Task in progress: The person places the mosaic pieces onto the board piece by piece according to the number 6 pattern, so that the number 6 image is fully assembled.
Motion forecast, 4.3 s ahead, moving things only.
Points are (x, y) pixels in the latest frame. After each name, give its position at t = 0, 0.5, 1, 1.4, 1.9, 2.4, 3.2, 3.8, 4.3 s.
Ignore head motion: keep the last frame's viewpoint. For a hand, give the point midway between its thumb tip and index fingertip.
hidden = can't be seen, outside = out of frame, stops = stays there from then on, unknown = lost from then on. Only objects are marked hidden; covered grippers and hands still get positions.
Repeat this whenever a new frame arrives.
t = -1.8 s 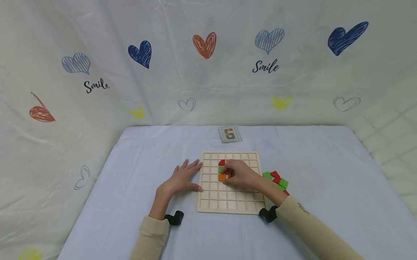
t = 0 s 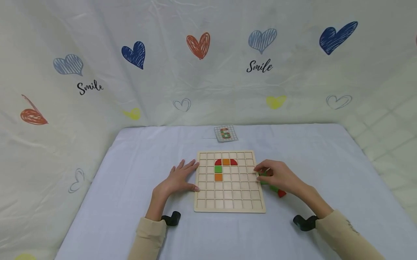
green square tile: (264, 183) (264, 183) (264, 183) (264, 181) (264, 180) (265, 180) (257, 177) (245, 176) (237, 174)
right hand: (262, 176) (271, 175) (270, 177) (268, 180) (268, 181) (268, 182) (263, 178) (250, 177) (243, 175)

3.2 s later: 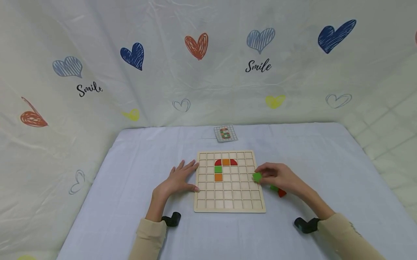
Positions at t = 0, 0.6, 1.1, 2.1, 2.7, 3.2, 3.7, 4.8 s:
green square tile: (257, 177) (245, 176) (237, 174) (229, 175) stops
right hand: (263, 178) (250, 177) (243, 175) (234, 176) (231, 178) (238, 177) (255, 174) (276, 173)

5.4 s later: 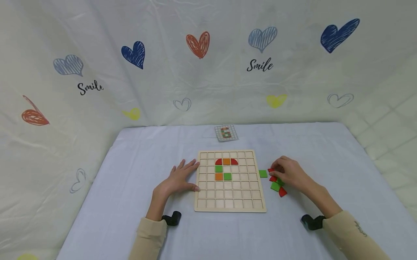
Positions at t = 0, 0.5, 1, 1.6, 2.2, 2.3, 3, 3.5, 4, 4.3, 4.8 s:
red quarter-circle tile: (271, 170) (272, 170) (273, 169) (273, 169) (268, 167) (268, 167) (258, 168) (258, 166) (250, 170) (246, 172) (239, 174)
right hand: (277, 173) (276, 172) (275, 171) (276, 169) (270, 170) (270, 170) (262, 172) (262, 168) (255, 171) (250, 174) (242, 178)

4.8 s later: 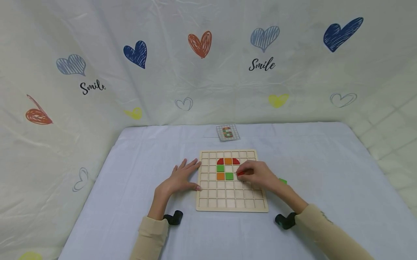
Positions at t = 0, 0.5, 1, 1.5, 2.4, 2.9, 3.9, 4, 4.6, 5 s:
green square tile: (265, 174) (265, 174) (265, 174) (265, 174) (265, 174) (265, 173) (266, 173) (266, 172) (261, 174) (253, 178)
right hand: (244, 177) (242, 180) (243, 179) (253, 175) (275, 174) (270, 175) (268, 174) (269, 174) (266, 174) (259, 180)

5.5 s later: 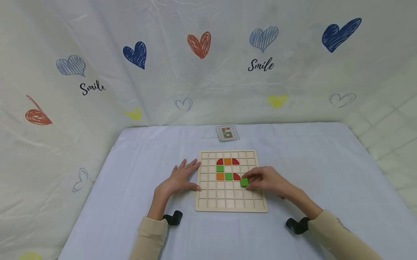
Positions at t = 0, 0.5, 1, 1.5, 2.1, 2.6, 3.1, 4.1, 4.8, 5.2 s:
red quarter-circle tile: (271, 184) (271, 184) (271, 184) (271, 184) (271, 184) (271, 184) (271, 184) (268, 183) (262, 179) (253, 184)
right hand: (250, 184) (246, 185) (245, 186) (251, 185) (269, 182) (279, 187) (279, 188) (272, 186) (266, 182) (257, 185)

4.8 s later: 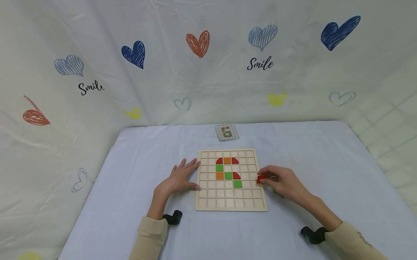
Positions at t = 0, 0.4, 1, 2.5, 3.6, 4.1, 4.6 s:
red quarter-circle tile: (261, 178) (253, 183) (242, 190) (238, 193) stops
right hand: (265, 181) (257, 184) (247, 190) (252, 191) (283, 183) stops

